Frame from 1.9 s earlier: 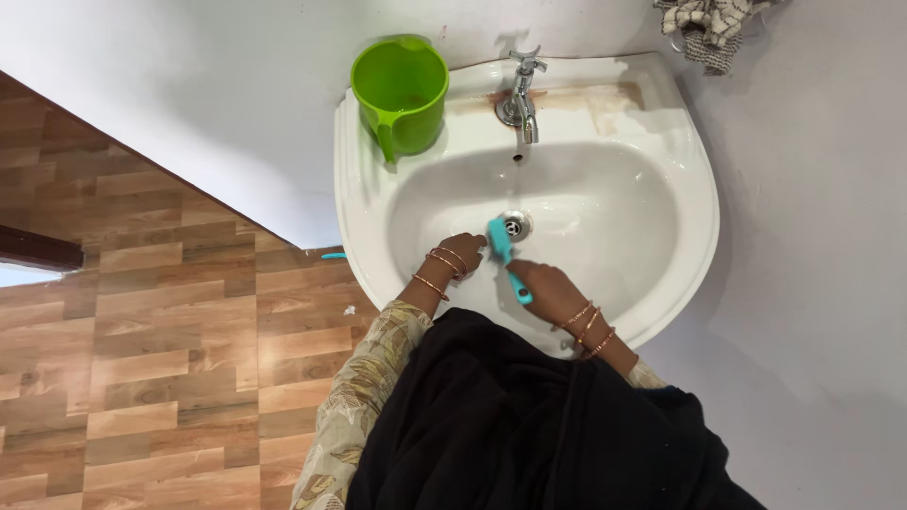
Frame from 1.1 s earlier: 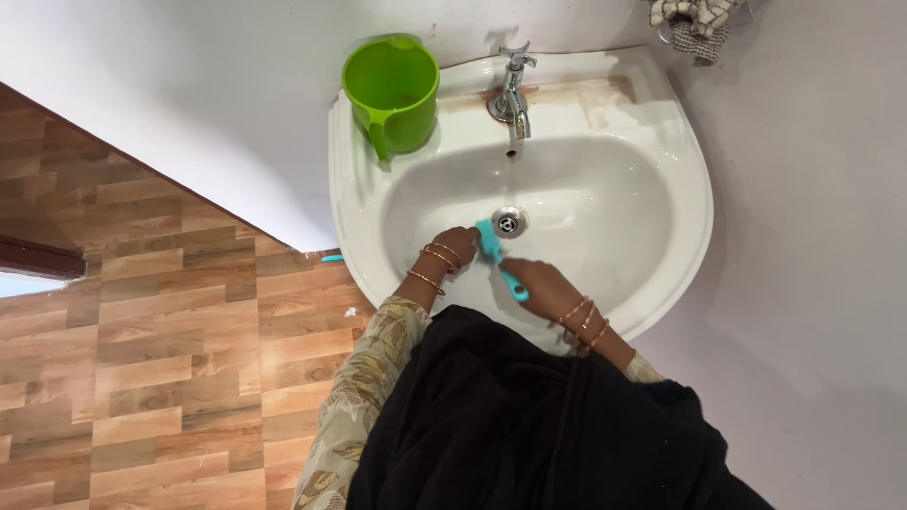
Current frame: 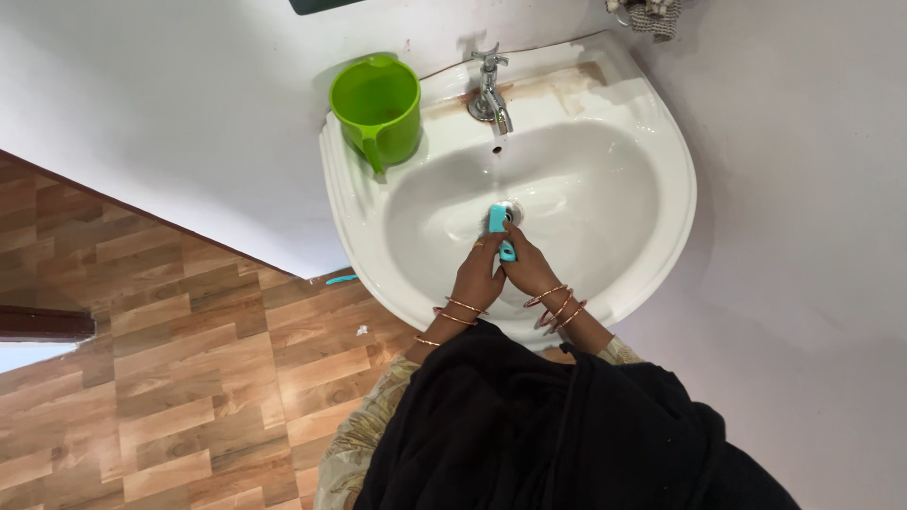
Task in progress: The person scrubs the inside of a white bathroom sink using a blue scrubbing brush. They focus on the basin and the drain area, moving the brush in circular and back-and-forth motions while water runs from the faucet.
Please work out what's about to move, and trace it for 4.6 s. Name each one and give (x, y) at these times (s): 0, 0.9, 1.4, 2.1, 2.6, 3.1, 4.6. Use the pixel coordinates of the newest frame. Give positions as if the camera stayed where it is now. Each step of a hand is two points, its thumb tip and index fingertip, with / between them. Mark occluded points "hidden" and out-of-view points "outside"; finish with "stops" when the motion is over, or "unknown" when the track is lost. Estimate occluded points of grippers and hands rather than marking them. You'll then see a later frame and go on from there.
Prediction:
turquoise scrubbing brush: (502, 232) (543, 243) (549, 241) (502, 248) (529, 259) (544, 255) (497, 245)
left hand: (503, 268)/(505, 232) (548, 260)/(536, 254) (559, 261)/(545, 248) (511, 260)/(500, 252) (530, 268)/(522, 258) (552, 277)/(539, 261) (510, 260)/(497, 249)
right hand: (505, 258)/(506, 219) (549, 229)/(545, 207) (557, 218)/(554, 205) (562, 220)/(560, 209) (560, 222)/(557, 212) (560, 224)/(556, 213) (561, 224)/(554, 199)

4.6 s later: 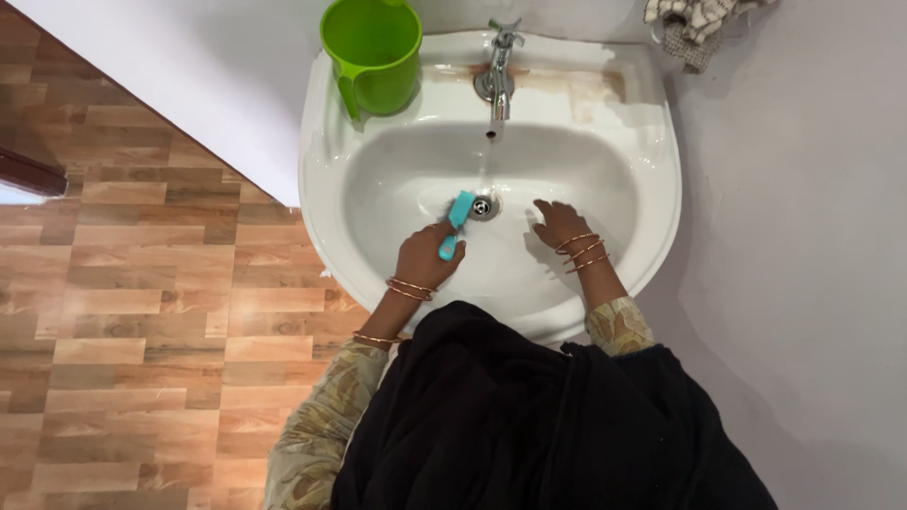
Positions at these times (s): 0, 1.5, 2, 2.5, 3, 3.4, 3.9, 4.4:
turquoise scrubbing brush: (455, 225) (465, 227) (461, 230) (467, 218) (478, 225) (476, 231) (484, 244) (469, 252)
left hand: (463, 245)/(455, 230) (483, 248)/(471, 241) (475, 247)/(465, 238) (489, 251)/(475, 217) (493, 256)/(485, 201) (485, 253)/(483, 237) (483, 261)/(480, 227) (453, 245)/(451, 216)
right hand: (535, 227)/(537, 199) (527, 235)/(529, 217) (529, 236)/(531, 218) (505, 233)/(499, 207) (485, 266)/(478, 236) (483, 270)/(476, 239) (497, 267)/(494, 252) (496, 278)/(478, 257)

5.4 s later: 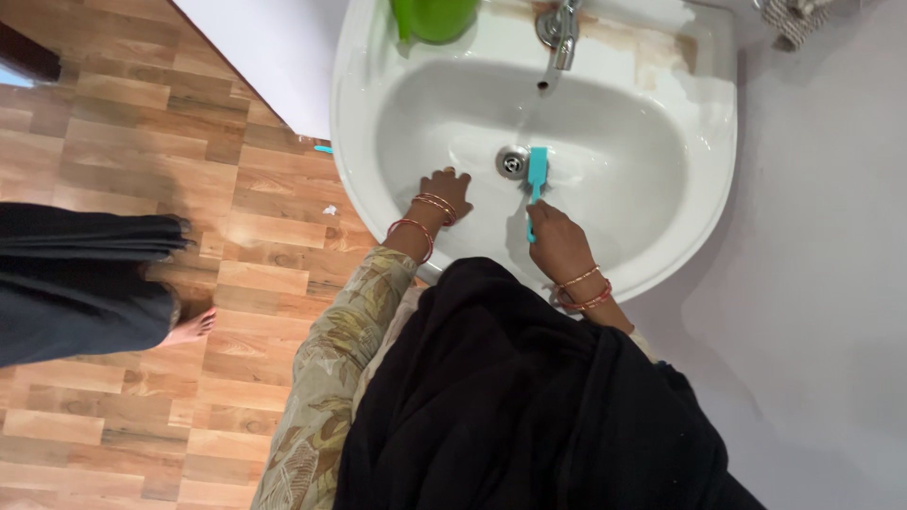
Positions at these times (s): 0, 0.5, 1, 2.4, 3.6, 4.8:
turquoise scrubbing brush: (536, 193) (516, 210) (500, 204) (492, 191) (532, 194) (501, 203)
left hand: (470, 208)/(464, 181) (467, 191)/(460, 149) (470, 193)/(465, 153) (475, 207)/(481, 166) (452, 184)/(452, 160) (466, 185)/(465, 138)
right hand: (537, 233)/(526, 206) (532, 251)/(519, 224) (521, 247)/(509, 219) (490, 230)/(484, 202) (541, 226)/(528, 206) (522, 238)/(507, 217)

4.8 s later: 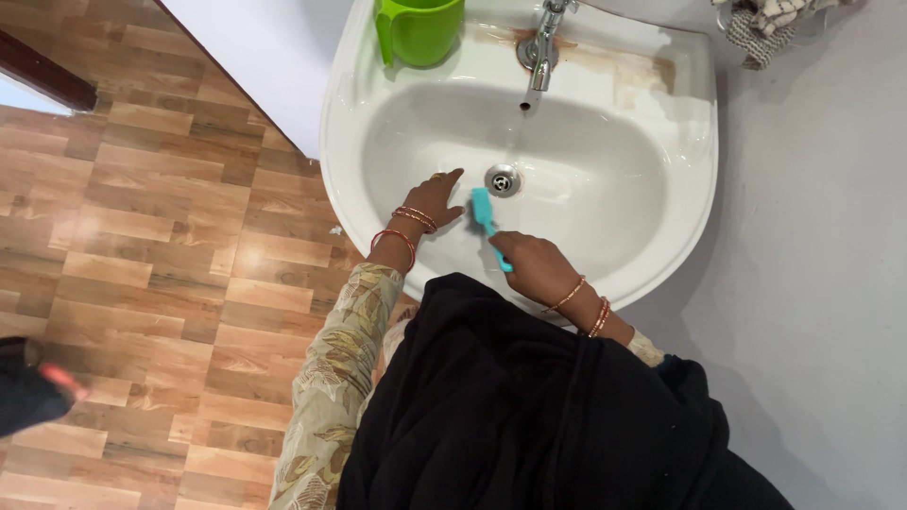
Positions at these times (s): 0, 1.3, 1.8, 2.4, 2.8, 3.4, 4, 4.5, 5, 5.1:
turquoise scrubbing brush: (490, 229) (479, 206) (461, 207) (441, 241) (464, 248) (494, 249) (467, 245) (485, 212) (489, 202) (479, 217)
left hand: (460, 212)/(459, 168) (449, 187)/(453, 166) (425, 183)/(421, 161) (434, 203)/(433, 184) (438, 214)/(438, 193) (434, 219)/(434, 202) (435, 223)/(440, 188) (435, 223)/(438, 198) stops
right hand: (512, 264)/(497, 242) (492, 249)/(479, 224) (462, 242)/(453, 218) (467, 277)/(448, 248) (492, 284)/(474, 257) (506, 281)/(493, 255) (491, 281)/(476, 257) (488, 254)/(481, 234) (487, 238)/(483, 223) (484, 254)/(480, 237)

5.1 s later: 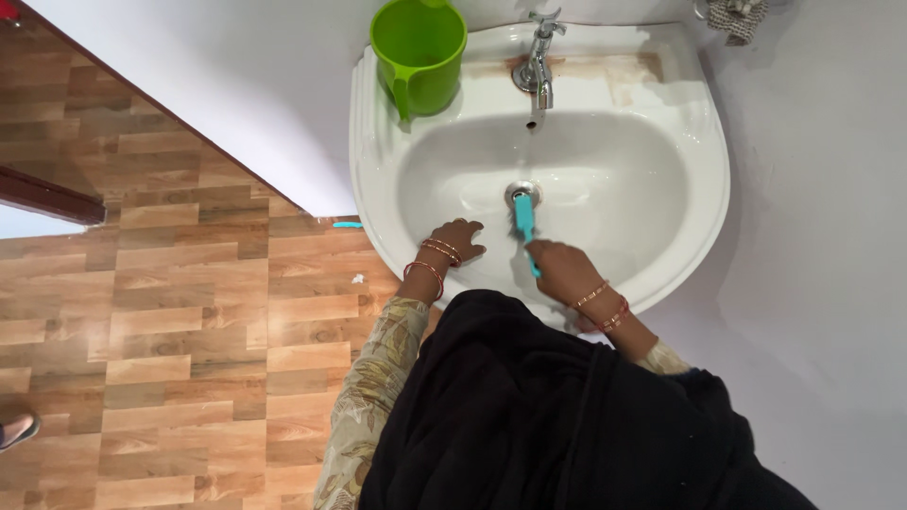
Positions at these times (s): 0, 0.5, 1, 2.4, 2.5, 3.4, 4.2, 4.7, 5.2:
turquoise scrubbing brush: (529, 235) (521, 252) (522, 236) (541, 227) (529, 242) (524, 229) (524, 237) (524, 238) (539, 244)
left hand: (484, 249)/(480, 225) (484, 250)/(481, 226) (486, 250)/(482, 227) (483, 250)/(479, 228) (483, 249)/(480, 228) (506, 256)/(509, 211) (533, 255)/(527, 241) (540, 269)/(530, 250) (552, 275)/(541, 260)
right hand: (542, 269)/(534, 254) (541, 287)/(526, 267) (536, 269)/(526, 250) (542, 260)/(535, 241) (542, 279)/(532, 258) (522, 259)/(525, 222) (556, 254)/(563, 237) (560, 230)/(561, 212) (553, 247)/(549, 228)

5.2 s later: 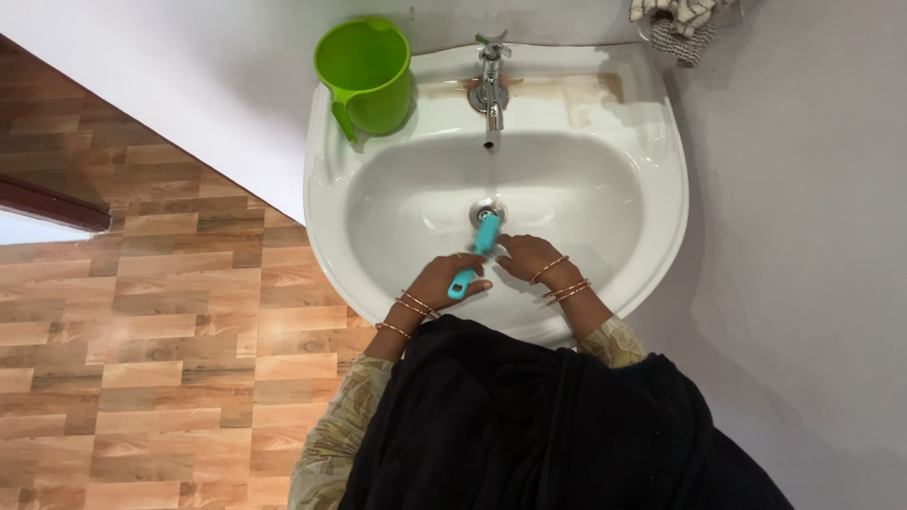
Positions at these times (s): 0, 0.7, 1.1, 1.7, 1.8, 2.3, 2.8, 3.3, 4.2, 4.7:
turquoise scrubbing brush: (476, 256) (450, 239) (451, 240) (468, 251) (449, 238) (482, 263) (465, 245) (452, 238) (479, 253) (479, 250)
left hand: (487, 288)/(480, 273) (460, 263)/(453, 242) (460, 262)/(453, 241) (471, 276)/(468, 253) (458, 262)/(452, 242) (477, 285)/(482, 264) (467, 272)/(465, 249) (461, 265)/(455, 242) (477, 280)/(476, 258) (479, 280)/(475, 255)
right hand: (499, 261)/(499, 242) (499, 263)/(499, 243) (498, 263)/(498, 244) (498, 263)/(496, 244) (498, 264)/(498, 245) (506, 249)/(510, 221) (505, 249)/(510, 228) stops

